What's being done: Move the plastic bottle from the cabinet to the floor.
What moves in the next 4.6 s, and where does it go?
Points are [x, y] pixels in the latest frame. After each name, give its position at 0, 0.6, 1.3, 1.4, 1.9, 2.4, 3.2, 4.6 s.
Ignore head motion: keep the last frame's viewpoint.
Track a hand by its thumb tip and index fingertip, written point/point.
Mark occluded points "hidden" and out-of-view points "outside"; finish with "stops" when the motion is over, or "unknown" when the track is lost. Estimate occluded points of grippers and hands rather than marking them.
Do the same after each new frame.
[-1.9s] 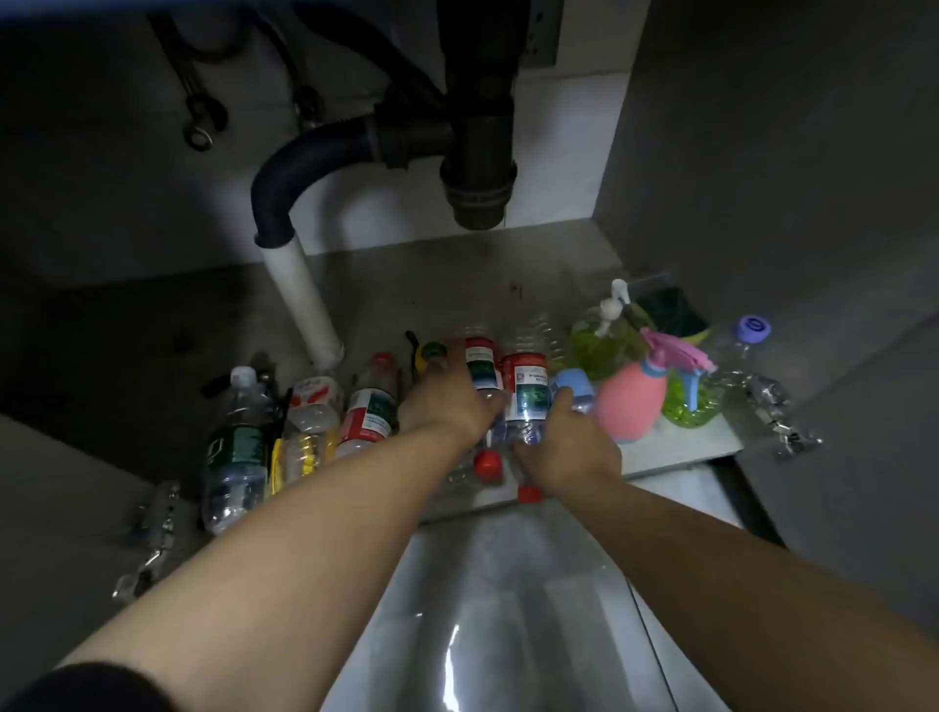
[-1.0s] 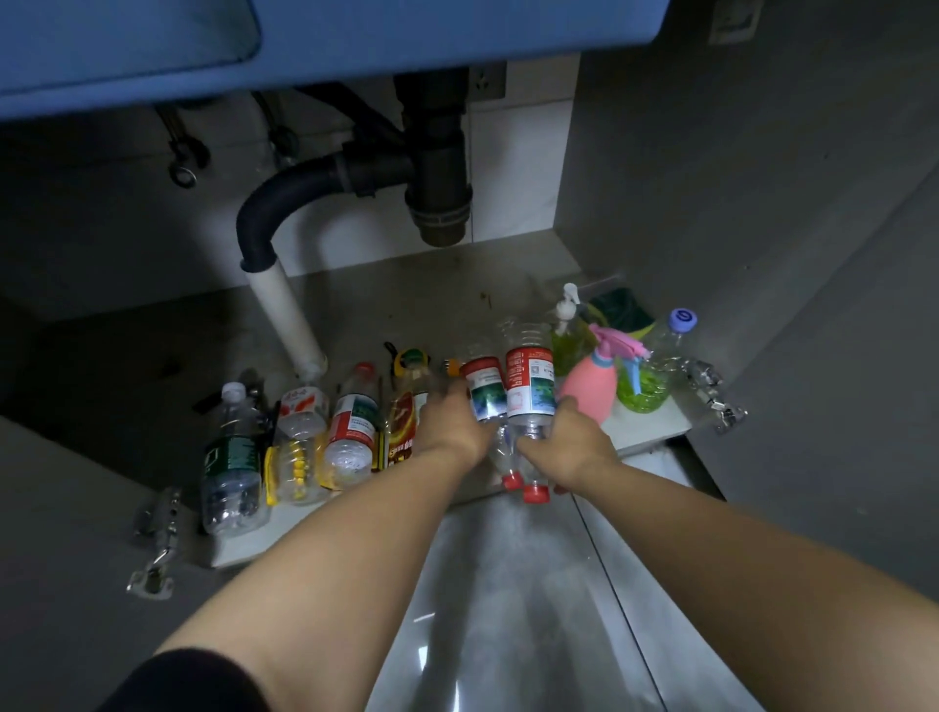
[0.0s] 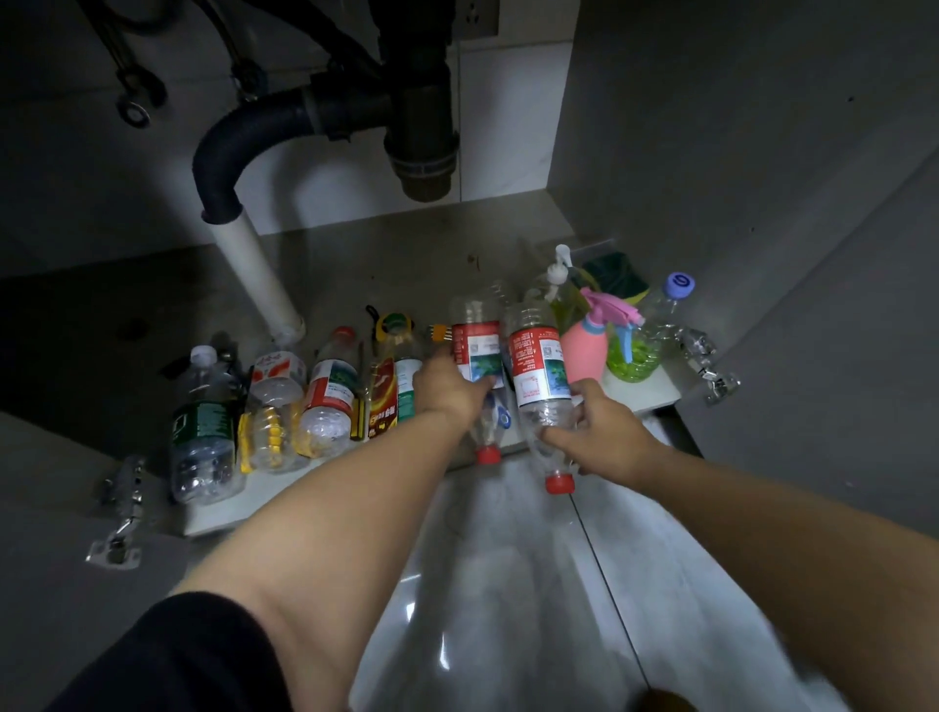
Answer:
red-label water bottle with red cap: [480, 370] [591, 553] [609, 497] [608, 493] [647, 474] [668, 470] hidden [652, 484]
red-label water bottle with red cap: [541, 385] [666, 541] [651, 490] [647, 485] [681, 457] [697, 453] [679, 469] [679, 469]
clear bottle with light blue label: [514, 340] [514, 340] [514, 340] [514, 340] [514, 340] [514, 340] [516, 345] [582, 499]
green-and-white-label bottle with green cap: [403, 380] [403, 380] [403, 380] [403, 380] [403, 380] [403, 380] [412, 381] [447, 376]
left hand: [498, 377]/[468, 359] [604, 563]/[579, 547] [620, 527]/[598, 477] [623, 526]/[603, 480] [650, 511]/[640, 472] [579, 501]/[596, 488] [426, 423]/[424, 382] [444, 416]/[413, 377]
right hand: [533, 430]/[560, 390] [667, 584]/[679, 542] [661, 575]/[650, 516] [664, 578]/[647, 514] [682, 549]/[672, 485] [687, 546]/[670, 491] [539, 437]/[531, 396] [599, 543]/[581, 480]

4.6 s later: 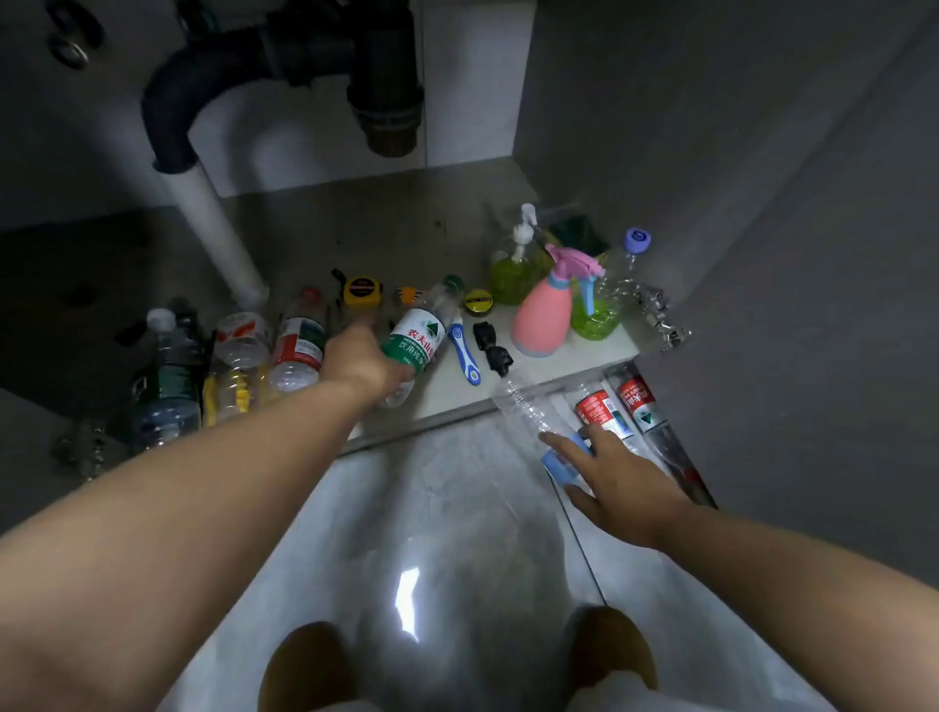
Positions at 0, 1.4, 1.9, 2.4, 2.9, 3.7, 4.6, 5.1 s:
clear bottle with light blue label: [549, 445] [589, 444] stops
green-and-white-label bottle with green cap: [417, 336] [495, 454] [526, 460] [550, 435] [552, 433] hidden [551, 452] [551, 452]
red-label water bottle with red cap: [301, 344] [301, 344] [301, 344] [301, 344] [301, 344] [301, 344] [397, 270] [573, 325]
white-and-orange-label bottle with white cap: [241, 360] [241, 360] [241, 360] [241, 360] [241, 360] [247, 340] [275, 304] [366, 309]
left hand: [416, 369]/[383, 333] [463, 433]/[472, 424] [505, 423]/[487, 410] [486, 456]/[486, 448] [479, 452]/[486, 446] [240, 350]/[218, 324] [277, 323]/[249, 306] [319, 270]/[293, 272]
right hand: [564, 483]/[547, 427] [615, 497]/[600, 428] [539, 508]/[545, 441] [586, 497]/[546, 451] [571, 509]/[543, 459] [323, 381]/[338, 364] [430, 285]/[451, 280] [605, 241]/[593, 263]

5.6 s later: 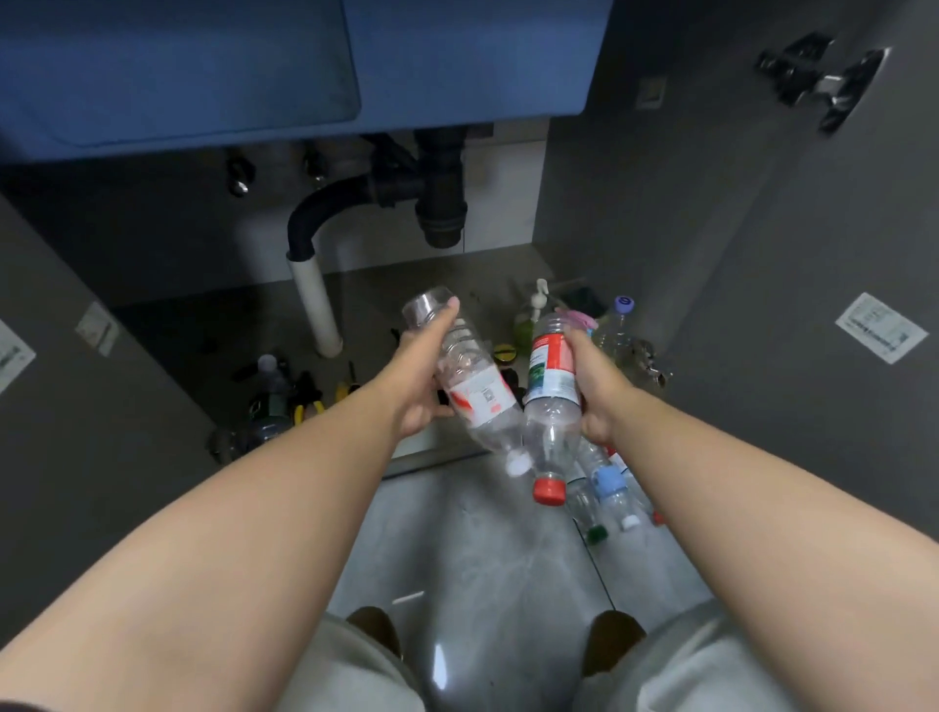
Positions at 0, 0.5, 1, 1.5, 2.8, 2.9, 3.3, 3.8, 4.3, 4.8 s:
red-label water bottle with red cap: [553, 382] [565, 436] [513, 487] [522, 476] [529, 470] stops
white-and-orange-label bottle with white cap: [468, 377] [519, 456] [509, 512] [498, 503] [507, 485] stops
dark-green-label bottle with white cap: [267, 399] [267, 399] [267, 399] [267, 399] [267, 399] [267, 399] [270, 388] [286, 395] [411, 439] [458, 502]
left hand: [467, 310]/[470, 339] [525, 402]/[521, 419] [523, 495]/[490, 494] [498, 499]/[456, 482] [486, 492]/[491, 476] [447, 456]/[449, 440] [311, 405]/[289, 380] [304, 416]/[258, 396] [388, 441]/[404, 436] [419, 434]/[418, 431]
right hand: [553, 336]/[536, 358] [543, 424]/[554, 438] [529, 501]/[540, 469] [531, 548]/[519, 496] [541, 487]/[517, 459] [523, 461]/[500, 435] [435, 439]/[414, 415] [423, 439]/[408, 425] [446, 460]/[435, 401] [452, 536]/[481, 523]

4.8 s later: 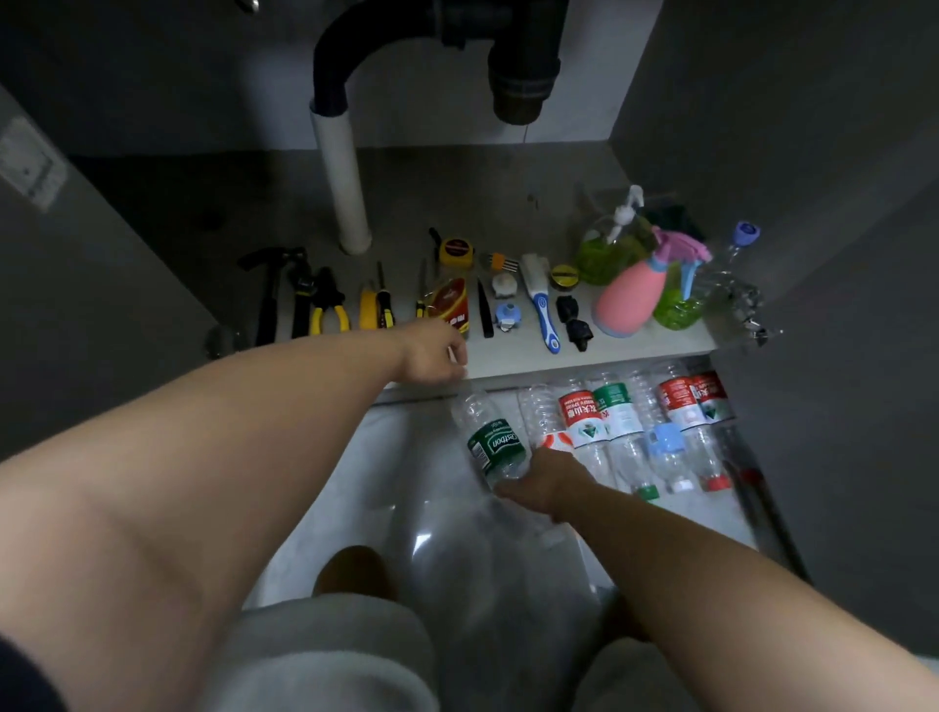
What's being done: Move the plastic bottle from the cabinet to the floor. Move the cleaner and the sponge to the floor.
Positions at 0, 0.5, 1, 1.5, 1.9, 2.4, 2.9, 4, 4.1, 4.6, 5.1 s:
dark-green-label bottle with white cap: [496, 446] [514, 432] stops
purple-capped bottle of green cleaner: [706, 280] [706, 280] [706, 280] [706, 280] [706, 280] [706, 281] [724, 339] [593, 340] [616, 347] [646, 409] [619, 411]
pink spray bottle: [638, 289] [638, 289] [638, 289] [638, 289] [638, 289] [638, 289] [638, 289] [671, 342] [698, 391] [740, 517] [745, 528]
left hand: [466, 367]/[463, 362] [462, 398]/[464, 391] [468, 394]/[470, 388] [473, 380]/[476, 377] [502, 348]/[506, 352] [579, 342]/[591, 341] [646, 369]/[642, 322] [625, 364]/[604, 310] [652, 381]/[632, 323] [683, 446]/[663, 380] [646, 443]/[635, 381]
right hand: [489, 486]/[520, 472] [507, 489]/[545, 438] [513, 507]/[503, 449] [525, 471]/[507, 439] [613, 358]/[611, 346] [730, 272]/[731, 234] [720, 293]/[740, 284] [717, 293]/[736, 315] [757, 339]/[781, 361] [811, 507]/[824, 508] [812, 502]/[815, 489]

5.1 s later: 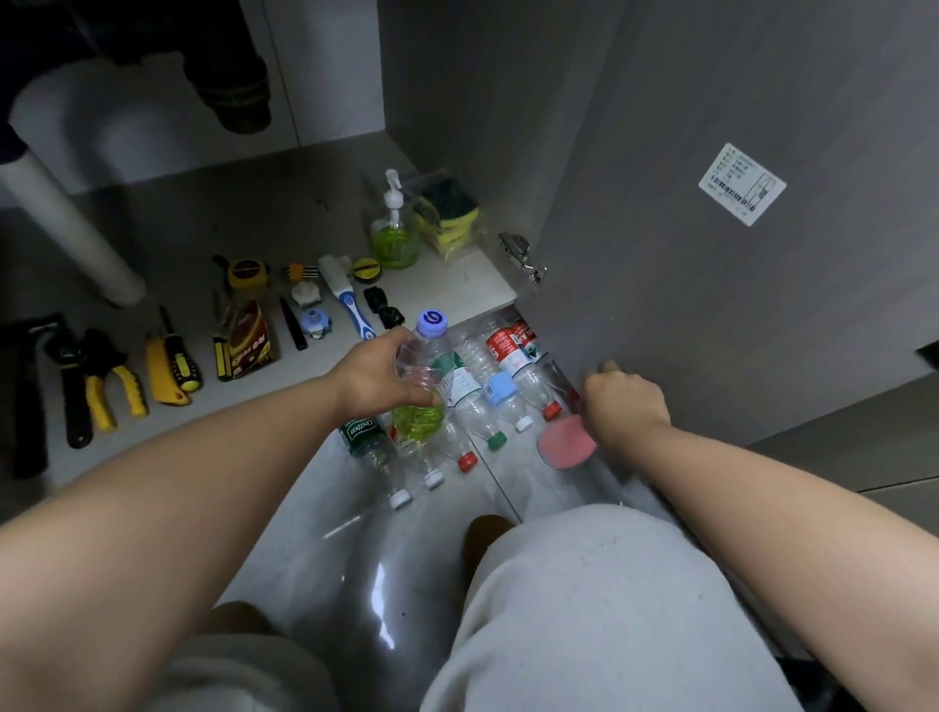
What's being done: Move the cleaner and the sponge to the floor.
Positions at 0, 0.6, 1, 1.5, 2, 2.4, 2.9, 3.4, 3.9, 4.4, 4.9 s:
purple-capped bottle of green cleaner: [423, 379] [318, 369] [282, 423] [297, 431] [309, 429] stops
pump bottle of green soap: [393, 233] [393, 233] [393, 233] [393, 233] [393, 233] [390, 233] [395, 233] [439, 284] [410, 451] [325, 487] [332, 484]
left hand: [441, 400]/[425, 349] [333, 397]/[320, 335] [231, 406]/[226, 379] [231, 380]/[240, 373] [303, 291]/[316, 289] [329, 268]/[339, 266] [350, 287]/[359, 284] [448, 329]/[410, 237] [449, 485]/[406, 423] [349, 496]/[307, 472] [324, 508]/[301, 482]
right hand: [588, 400]/[592, 388] [301, 336]/[314, 312] [268, 394]/[277, 374] [289, 413]/[289, 395] [385, 271]/[380, 237] [383, 205]/[384, 171] [391, 192]/[391, 176] [443, 226]/[433, 223] [502, 392]/[497, 379] [444, 399]/[439, 404] [444, 411]/[436, 416]

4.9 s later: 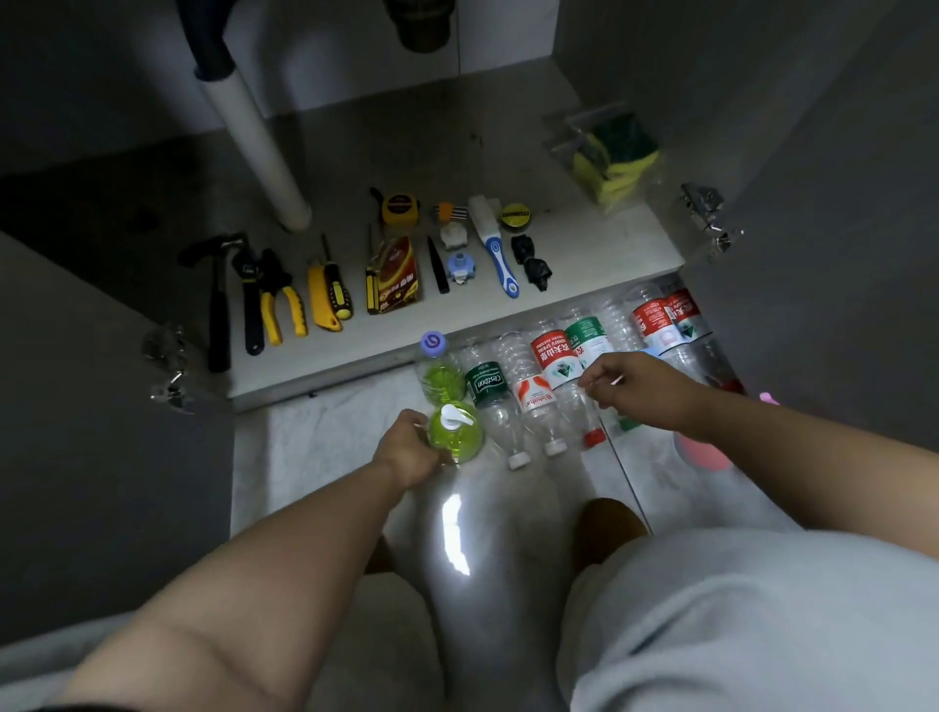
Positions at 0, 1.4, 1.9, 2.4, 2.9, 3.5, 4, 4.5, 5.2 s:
bagged yellow-and-green sponges: [613, 156] [603, 158] [595, 151] [434, 19] [436, 128] [485, 109] [490, 134] [767, 209] [658, 465]
left hand: [450, 455]/[430, 424] [503, 243]/[519, 239] [581, 194]/[563, 215] [518, 26]/[425, 61] [485, 117]/[425, 97] [506, 17]/[480, 39] [519, 137]/[481, 93] [736, 198]/[678, 190] [585, 379]/[585, 374]
right hand: [592, 383]/[581, 387] [609, 214]/[619, 160] [629, 183]/[633, 136] outside [525, 140]/outside [531, 139]/outside [554, 101]/outside [757, 205]/[698, 214] [660, 458]/[651, 464]

